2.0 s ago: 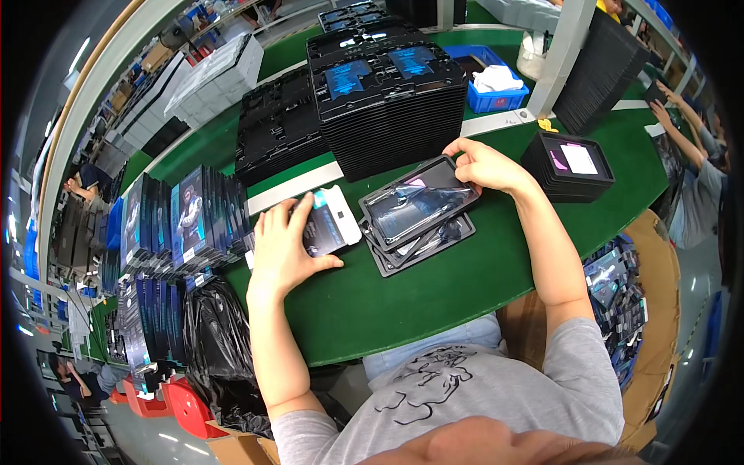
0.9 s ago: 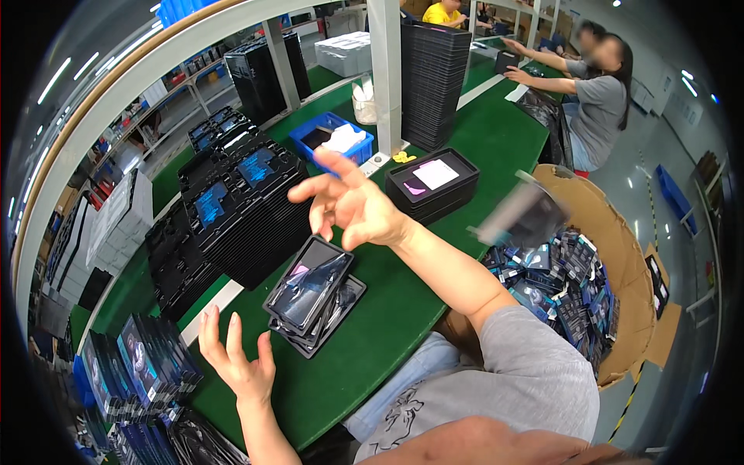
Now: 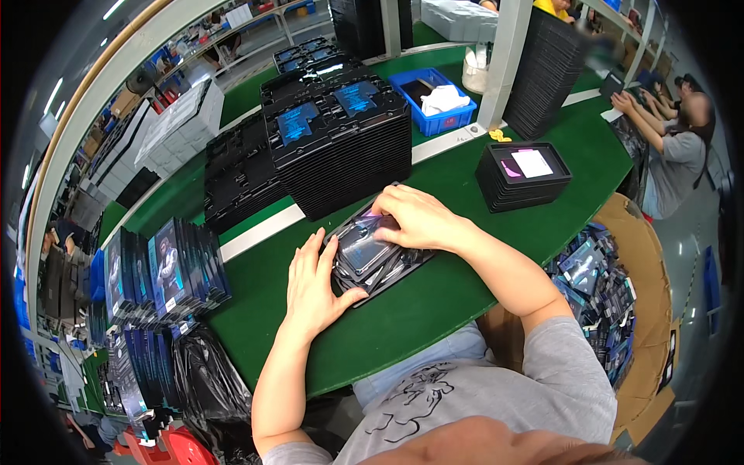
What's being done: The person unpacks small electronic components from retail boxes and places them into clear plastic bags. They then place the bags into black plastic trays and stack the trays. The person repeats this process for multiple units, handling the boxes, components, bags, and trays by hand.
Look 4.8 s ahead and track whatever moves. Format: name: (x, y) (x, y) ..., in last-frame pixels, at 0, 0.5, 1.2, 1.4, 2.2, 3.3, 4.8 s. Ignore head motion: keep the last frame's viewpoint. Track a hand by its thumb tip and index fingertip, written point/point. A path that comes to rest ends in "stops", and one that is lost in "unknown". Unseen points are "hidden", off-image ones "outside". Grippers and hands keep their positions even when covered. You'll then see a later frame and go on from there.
black plastic tray with white and pink cards: (372, 237) (382, 239) (387, 244) (391, 246) (409, 268) (408, 262) (523, 157)
black plastic tray with white and pink cards: (375, 272) (375, 272) hidden hidden hidden (369, 293) (388, 258)
silvery anti-static bag: (367, 241) (375, 214) (378, 194) (393, 189) (345, 225) (292, 269) (292, 269)
silvery anti-static bag: hidden hidden hidden hidden hidden (376, 286) (393, 256)
left hand: (364, 294)/(333, 236) (387, 301)/(324, 224) (382, 285)/(350, 234) (390, 283)/(363, 232) (404, 306)/(387, 253) (400, 316)/(363, 240) (386, 306)/(361, 243)
right hand: (379, 234)/(381, 213) (395, 171)/(395, 175) (413, 150)/(410, 157) (425, 146)/(422, 154) (358, 185)/(359, 187) (441, 281)/(399, 229) (547, 190)/(513, 136)

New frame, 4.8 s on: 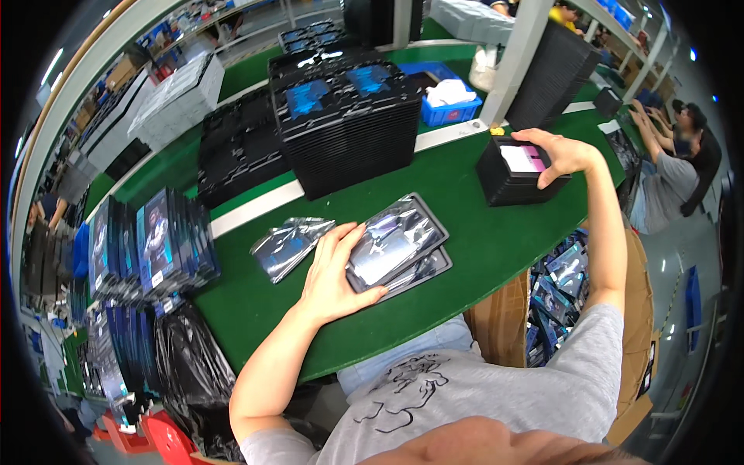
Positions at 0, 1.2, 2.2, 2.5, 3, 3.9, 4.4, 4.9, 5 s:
black plastic tray with white and pink cards: (396, 239) (392, 236) (498, 166) (534, 154) (531, 154) (539, 154) (545, 155) (527, 155) (527, 155)
black plastic tray with white and pink cards: (413, 267) (413, 267) (395, 265) (401, 262) stops
silvery anti-static bag: (393, 241) (390, 174) (375, 202) stops
left hand: (382, 291)/(363, 225) (381, 284)/(337, 211) (381, 295)/(365, 232) (385, 304)/(371, 237) (384, 307)/(377, 245) (379, 323)/(379, 251) (378, 323)/(378, 253) (377, 322)/(379, 257) (378, 322)/(380, 259)
right hand: (546, 191)/(518, 136) (411, 137)/(412, 139) (521, 198)/(502, 129) (553, 183)/(533, 130) (554, 181)/(524, 130) (556, 181)/(538, 132) (528, 155)/(517, 118) (457, 102)/(445, 92) (455, 108)/(445, 100)

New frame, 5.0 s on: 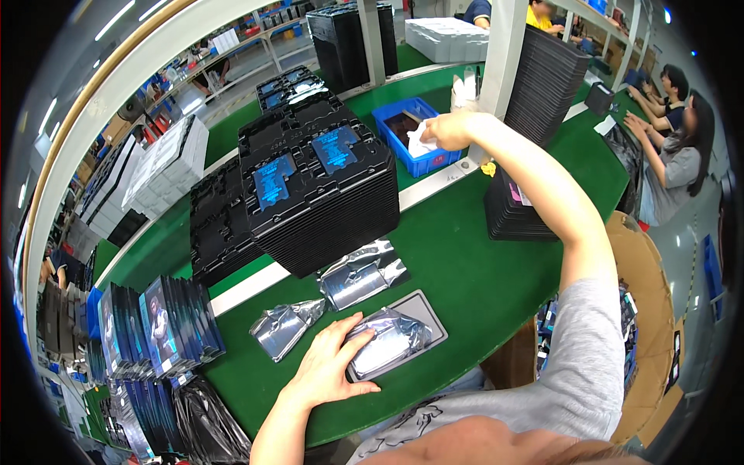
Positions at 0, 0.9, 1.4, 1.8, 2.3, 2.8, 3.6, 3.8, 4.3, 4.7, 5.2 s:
black plastic tray with white and pink cards: (394, 336) (395, 336) (395, 336) (393, 335) (394, 335) (394, 336) (394, 336) (394, 335) (384, 332) (332, 317) (328, 308)
silvery anti-static bag: (391, 338) (391, 338) (391, 338) (391, 338) (391, 338) (391, 338) (391, 338) (391, 338) (382, 334) (335, 313) (361, 259)
right hand: (437, 149)/(425, 141) (444, 156)/(440, 146) (444, 162)/(437, 153) (442, 163)/(437, 155) (442, 165)/(437, 155) (430, 140)/(417, 138) (431, 114)/(410, 105) (436, 138)/(418, 125) (404, 417)/(374, 430) (355, 312)/(333, 290) (362, 222)/(363, 224)

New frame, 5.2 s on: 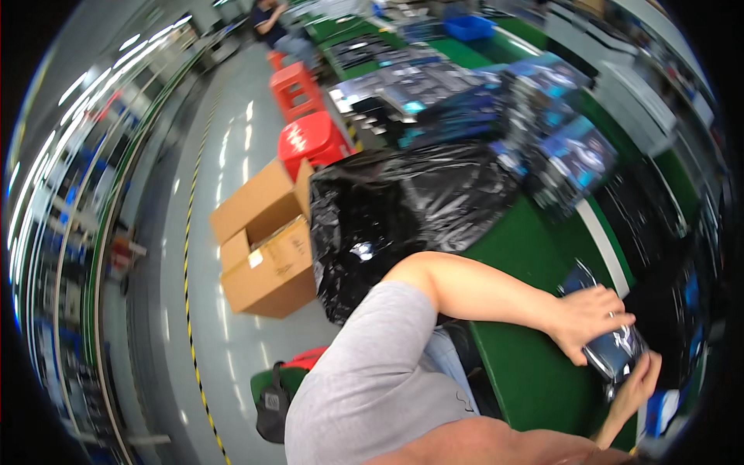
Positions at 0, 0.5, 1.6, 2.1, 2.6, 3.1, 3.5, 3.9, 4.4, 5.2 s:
black plastic tray with white and pink cards: (611, 346) (619, 335) (593, 368) (645, 447) hidden hidden hidden hidden hidden hidden
silvery anti-static bag: (616, 351) hidden hidden (597, 367) (590, 365) (590, 362) (590, 359) (578, 361) (582, 362) (549, 351)
left hand: (577, 358)/(628, 313) (598, 356)/(617, 332) (561, 374)/(594, 359) (559, 374)/(600, 357) (545, 365)/(586, 353) (543, 367)/(588, 353) (562, 356)/(605, 329) (577, 314)/(602, 316) (591, 356)/(611, 343) (563, 360)/(573, 350)
right hand: (647, 354)/(643, 353) (661, 354)/(658, 348) (563, 394)/(618, 354) unknown

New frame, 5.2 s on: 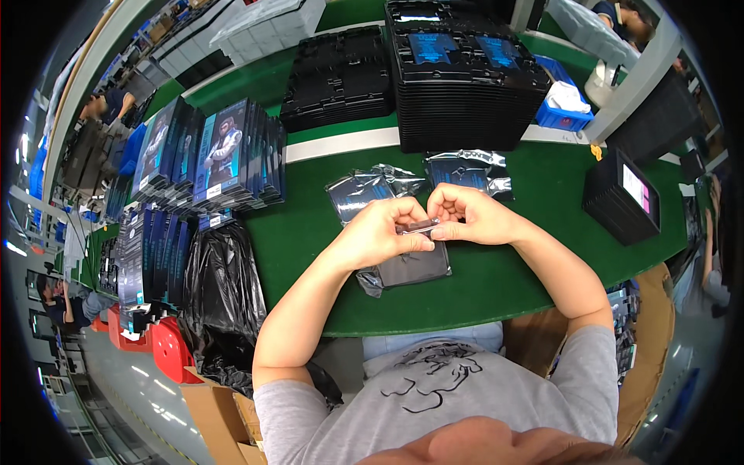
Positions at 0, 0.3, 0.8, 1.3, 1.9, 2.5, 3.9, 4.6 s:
silvery anti-static bag: (407, 260) (406, 265) (411, 261) (417, 255) (426, 262) (416, 266) (387, 240) (383, 220)
left hand: (429, 245)/(425, 228) (431, 242)/(429, 235) (436, 232)/(436, 230) (434, 223)/(431, 224) (443, 219)/(438, 224) (435, 209)/(432, 217) (389, 184)/(386, 194) (373, 169)/(371, 179)
right hand: (431, 233)/(432, 222) (433, 236)/(444, 235) (439, 231)/(453, 230) (437, 221)/(453, 223) (441, 224)/(455, 224) (438, 221)/(450, 223) (430, 255)/(439, 253) (432, 224)/(448, 218)

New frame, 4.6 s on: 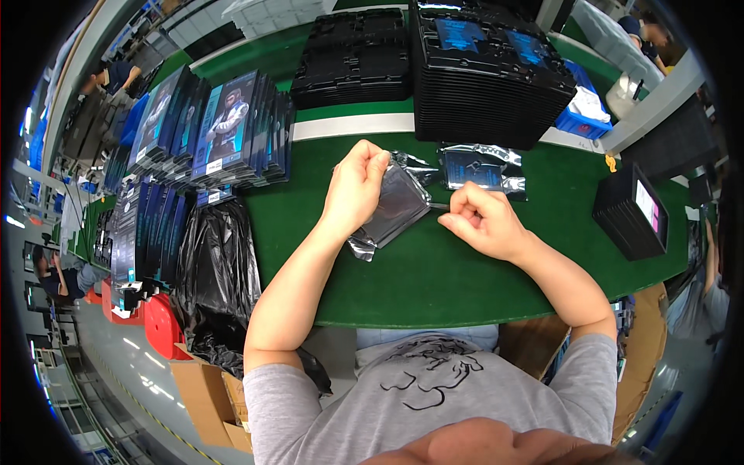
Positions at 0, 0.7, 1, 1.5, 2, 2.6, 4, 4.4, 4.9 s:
silvery anti-static bag: (392, 209) (404, 216) (404, 213) (404, 218) (397, 218) (401, 255) stops
black solid-state drive: (395, 203) (409, 212) (411, 210) (412, 215) (457, 179) (443, 181) (544, 87) outside (499, 7)
left hand: (385, 155)/(382, 165) (403, 165)/(395, 170) (402, 168)/(398, 175) (412, 177)/(405, 180) (404, 171)/(397, 178) (437, 210)/(437, 213) (430, 206)/(428, 208) (429, 207)/(426, 206) (432, 215)/(427, 213)
right hand: (443, 218)/(460, 214) (436, 208)/(437, 219) (433, 202)/(436, 205) (429, 225)/(432, 216) (480, 166)/(481, 171) (473, 174)/(461, 162) (543, 104)/(537, 91) outside (501, 10)/(496, 5)

